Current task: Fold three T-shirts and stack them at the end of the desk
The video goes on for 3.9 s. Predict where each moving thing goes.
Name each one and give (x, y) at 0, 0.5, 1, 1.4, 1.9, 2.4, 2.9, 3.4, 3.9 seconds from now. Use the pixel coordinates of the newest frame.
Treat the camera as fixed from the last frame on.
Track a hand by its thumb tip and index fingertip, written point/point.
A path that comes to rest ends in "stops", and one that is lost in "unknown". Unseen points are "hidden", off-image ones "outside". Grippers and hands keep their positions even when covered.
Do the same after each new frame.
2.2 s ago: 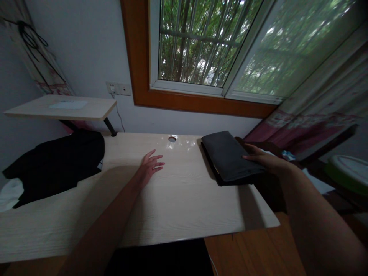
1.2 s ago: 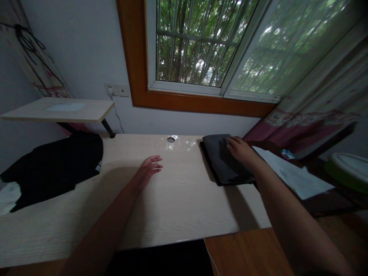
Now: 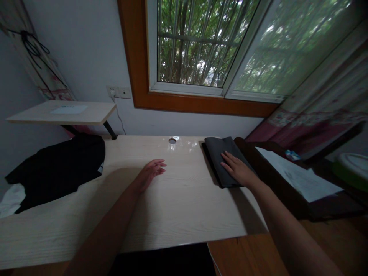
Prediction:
right hand: (223, 165)/(221, 155) (220, 183)/(221, 164) (231, 182)/(222, 169) (222, 163)/(218, 153) (211, 145)/(211, 141) (219, 144)/(221, 141) (218, 153)/(221, 147) (221, 163)/(223, 154) (192, 175)/(189, 163)

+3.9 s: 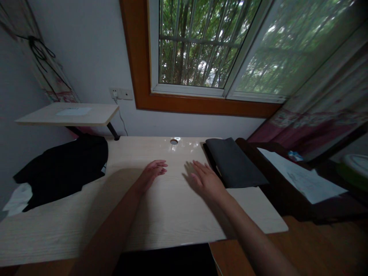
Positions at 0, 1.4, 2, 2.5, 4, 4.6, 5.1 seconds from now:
black Nike T-shirt: (64, 169) (62, 170) (63, 170) (64, 171) (152, 178) (160, 193) (172, 206)
left hand: (162, 168)/(165, 162) (105, 162)/(101, 156) (104, 166)/(96, 157) (106, 171)/(104, 168) (162, 184)/(165, 183) (151, 178)/(154, 173) (162, 188)/(170, 184)
right hand: (193, 175)/(190, 164) (177, 169)/(172, 167) (178, 170)/(173, 168) (178, 170)/(173, 169) (177, 175)/(173, 163) (182, 168)/(178, 167) (181, 172)/(176, 159)

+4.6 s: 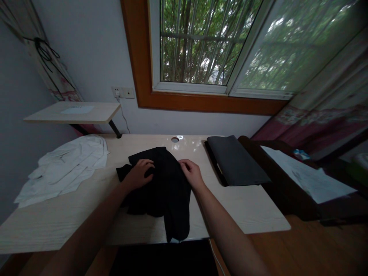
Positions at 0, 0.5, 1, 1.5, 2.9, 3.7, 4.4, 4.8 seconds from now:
black Nike T-shirt: (159, 188) (169, 201) (163, 190) (151, 180) (158, 182) stops
left hand: (152, 175)/(154, 170) (162, 184)/(170, 180) (150, 164)/(154, 163) (129, 154)/(133, 152) (134, 161)/(141, 157) stops
right hand: (182, 164)/(178, 163) (182, 169)/(177, 157) (201, 158)/(200, 153) (195, 157)/(195, 157) (200, 155)/(196, 154) stops

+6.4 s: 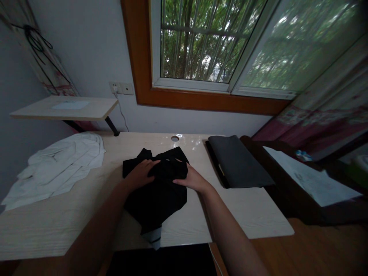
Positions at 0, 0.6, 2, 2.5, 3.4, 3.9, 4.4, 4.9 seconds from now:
black Nike T-shirt: (158, 189) (158, 173) (158, 164) (164, 163) (160, 151) (163, 151) (167, 151) (163, 151)
left hand: (153, 176)/(160, 161) (141, 160)/(144, 154) (159, 186)/(163, 162) (163, 181)/(163, 179) (130, 153)/(125, 148) (144, 158)/(141, 154) (150, 170)/(156, 159) (132, 151)/(129, 145)
right hand: (175, 181)/(175, 160) (199, 159)/(195, 152) (186, 163)/(185, 160) (197, 160)/(197, 155) (185, 162)/(190, 153) (172, 171)/(174, 159) (178, 166)/(179, 163) (205, 158)/(205, 156)

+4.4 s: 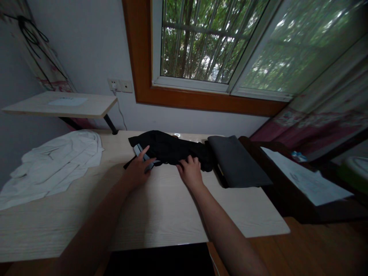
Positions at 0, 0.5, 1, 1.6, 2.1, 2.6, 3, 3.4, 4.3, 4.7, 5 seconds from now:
black Nike T-shirt: (167, 150) (163, 150) (159, 163) (162, 173) (155, 165) (155, 165) (155, 171) (160, 163) (161, 188) (158, 199) (158, 199)
left hand: (149, 169)/(156, 159) (131, 150)/(128, 143) (115, 151)/(122, 145) (147, 169)/(150, 165) (131, 159)/(133, 157) (146, 168)/(150, 163) (146, 165)/(149, 160) (141, 160)/(142, 156) (143, 167)/(133, 177) (142, 164)/(144, 165) (142, 164)/(143, 165)
right hand: (178, 166)/(179, 162) (205, 158)/(205, 156) (217, 158)/(216, 156) (198, 157)/(190, 157) (184, 166)/(187, 173) (173, 174)/(166, 167) (177, 171)/(174, 167) (196, 163)/(195, 163) (187, 160)/(183, 165) (178, 172)/(183, 181) (191, 159)/(186, 163)

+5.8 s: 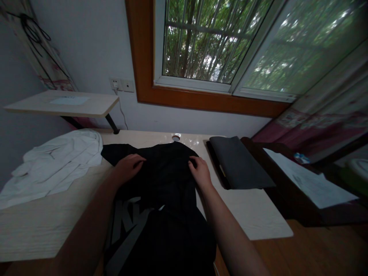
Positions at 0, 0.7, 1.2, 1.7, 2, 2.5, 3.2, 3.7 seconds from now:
black Nike T-shirt: (160, 205) (157, 210) (157, 211) (157, 214) (156, 212) (157, 215) (157, 218) (156, 214)
left hand: (142, 163)/(146, 162) (138, 160)/(136, 161) (139, 165)/(137, 167) (137, 165)/(134, 165) (131, 154)/(129, 154) (134, 157)/(133, 161) (141, 168)/(141, 167) (130, 153)/(129, 151)
right hand: (190, 162)/(189, 158) (193, 160)/(193, 158) (192, 165)/(191, 158) (191, 164)/(187, 159) (196, 162)/(189, 157) (189, 166)/(184, 162) (187, 166)/(182, 164) (188, 164)/(186, 157)

